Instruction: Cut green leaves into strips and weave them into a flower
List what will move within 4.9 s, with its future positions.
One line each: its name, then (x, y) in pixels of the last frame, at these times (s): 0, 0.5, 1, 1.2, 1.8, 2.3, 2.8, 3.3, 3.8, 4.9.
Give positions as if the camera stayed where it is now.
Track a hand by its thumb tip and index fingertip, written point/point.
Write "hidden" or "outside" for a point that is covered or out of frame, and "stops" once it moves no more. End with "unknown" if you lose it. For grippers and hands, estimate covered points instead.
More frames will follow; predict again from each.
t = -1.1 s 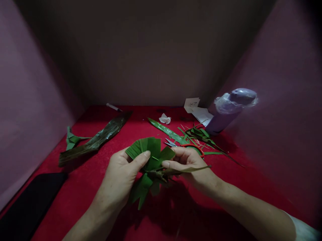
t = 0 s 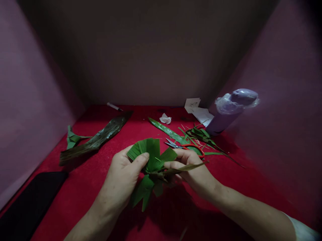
woven green leaf flower: (150, 170) (152, 172) (153, 172) (153, 172) (153, 173) (153, 174) (154, 174) (153, 174) (152, 174) (153, 179)
left hand: (151, 151)/(154, 148) (154, 154)/(157, 155) (153, 154)/(156, 151) (154, 154)/(157, 151) (157, 157)/(158, 160) (152, 156)/(157, 153) (158, 159)/(158, 163) (157, 155)/(161, 157) (154, 155)/(158, 151) (157, 158)/(161, 153)
right hand: (164, 164)/(166, 167) (165, 165)/(169, 169) (168, 165)/(171, 170) (167, 165)/(168, 169) (167, 166)/(168, 170) (168, 167)/(172, 172) (167, 167)/(168, 171) (165, 164)/(166, 168) (165, 165)/(164, 165) (165, 167)/(171, 168)

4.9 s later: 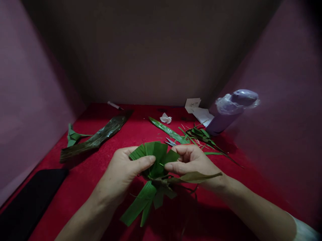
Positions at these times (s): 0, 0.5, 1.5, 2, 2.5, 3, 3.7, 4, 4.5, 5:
woven green leaf flower: (153, 177) (154, 176) (155, 180) (156, 168) (156, 172) (155, 177) (155, 179) (155, 178) (156, 180) (156, 181)
left hand: (157, 156)/(161, 152) (157, 156)/(158, 151) (158, 158)/(162, 153) (154, 152)/(160, 144) (161, 154)/(163, 149) (161, 158)/(165, 152) (161, 159)/(165, 152) (160, 159)/(165, 152) (163, 161)/(167, 154) (163, 163)/(166, 155)
right hand: (166, 165)/(171, 167) (166, 165)/(167, 165) (163, 167)/(164, 166) (167, 156)/(169, 156) (167, 165)/(168, 164) (166, 168)/(168, 167) (166, 171)/(171, 163) (166, 169)/(167, 164) stops

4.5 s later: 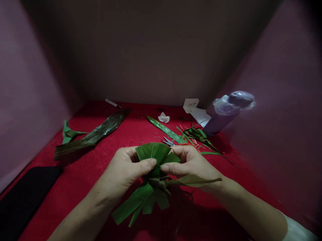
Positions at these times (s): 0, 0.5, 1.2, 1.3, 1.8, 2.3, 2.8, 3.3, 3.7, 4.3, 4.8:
woven green leaf flower: (152, 178) (153, 179) (153, 182) (153, 182) (153, 183) (153, 185) (154, 184) (154, 181) (155, 179) (157, 179) (155, 173)
left hand: (160, 160)/(164, 152) (160, 161)/(163, 153) (160, 162)/(165, 158) (160, 163)/(165, 159) (162, 165)/(167, 159) (162, 163)/(167, 158) (163, 163)/(169, 158) (161, 161)/(167, 154) (161, 158)/(168, 154) (163, 167)/(168, 154) (157, 155)/(164, 155)
right hand: (162, 169)/(164, 165) (163, 168)/(163, 165) (164, 171)/(162, 167) (164, 170)/(162, 167) (164, 172)/(161, 168) (164, 170)/(166, 166) (162, 170)/(167, 159) (164, 167)/(165, 160) (164, 166)/(167, 159) (162, 167)/(162, 155) (162, 162)/(162, 157)

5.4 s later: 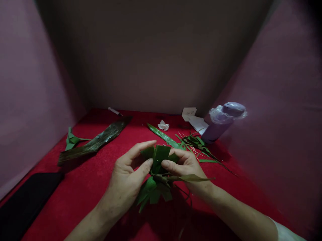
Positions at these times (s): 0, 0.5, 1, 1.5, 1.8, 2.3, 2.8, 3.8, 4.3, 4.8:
woven green leaf flower: (157, 173) (155, 178) (155, 180) (156, 177) (155, 176) (154, 175) (154, 176) (150, 173) (150, 173) (154, 178)
left hand: (155, 158)/(155, 144) (158, 162)/(156, 163) (159, 160)/(150, 165) (155, 156)/(151, 162) (155, 157)/(150, 160) (154, 155)/(147, 161) (156, 159)/(152, 160) (152, 154)/(147, 161) (153, 154)/(149, 161) (154, 153)/(158, 163)

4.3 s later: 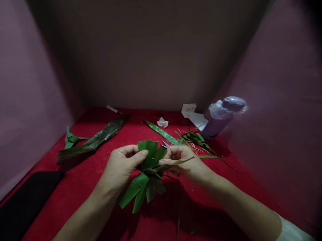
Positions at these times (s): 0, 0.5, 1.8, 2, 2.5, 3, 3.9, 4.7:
woven green leaf flower: (148, 170) (152, 175) (154, 174) (155, 174) (153, 172) (152, 171) (152, 173) (153, 174)
left hand: (151, 151)/(147, 158) (151, 150)/(155, 159) (157, 157)/(155, 163) (157, 158)/(156, 164) (154, 153)/(151, 162) (152, 153)/(149, 161) (151, 151)/(150, 163) (153, 158)/(153, 160)
right hand: (158, 161)/(169, 163) (158, 159)/(167, 159) (158, 159)/(157, 154) (157, 161)/(158, 155) (159, 159)/(162, 158) (159, 158)/(161, 157) (157, 163)/(160, 163) (159, 163)/(156, 161)

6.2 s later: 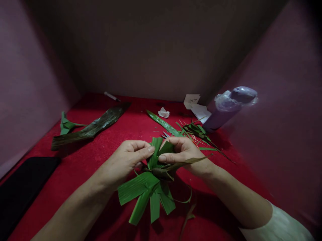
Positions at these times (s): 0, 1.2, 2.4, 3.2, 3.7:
woven green leaf flower: (154, 173) (147, 155) (148, 156) (153, 160) (160, 171)
left hand: (158, 149)/(156, 160) (147, 138)/(145, 145) (148, 138)/(147, 144) (153, 144)/(155, 146) (163, 156)/(163, 160)
right hand: (159, 159)/(163, 155) (163, 149)/(167, 153) (163, 153)/(167, 153) (173, 132)/(166, 136) (170, 168)/(164, 153)

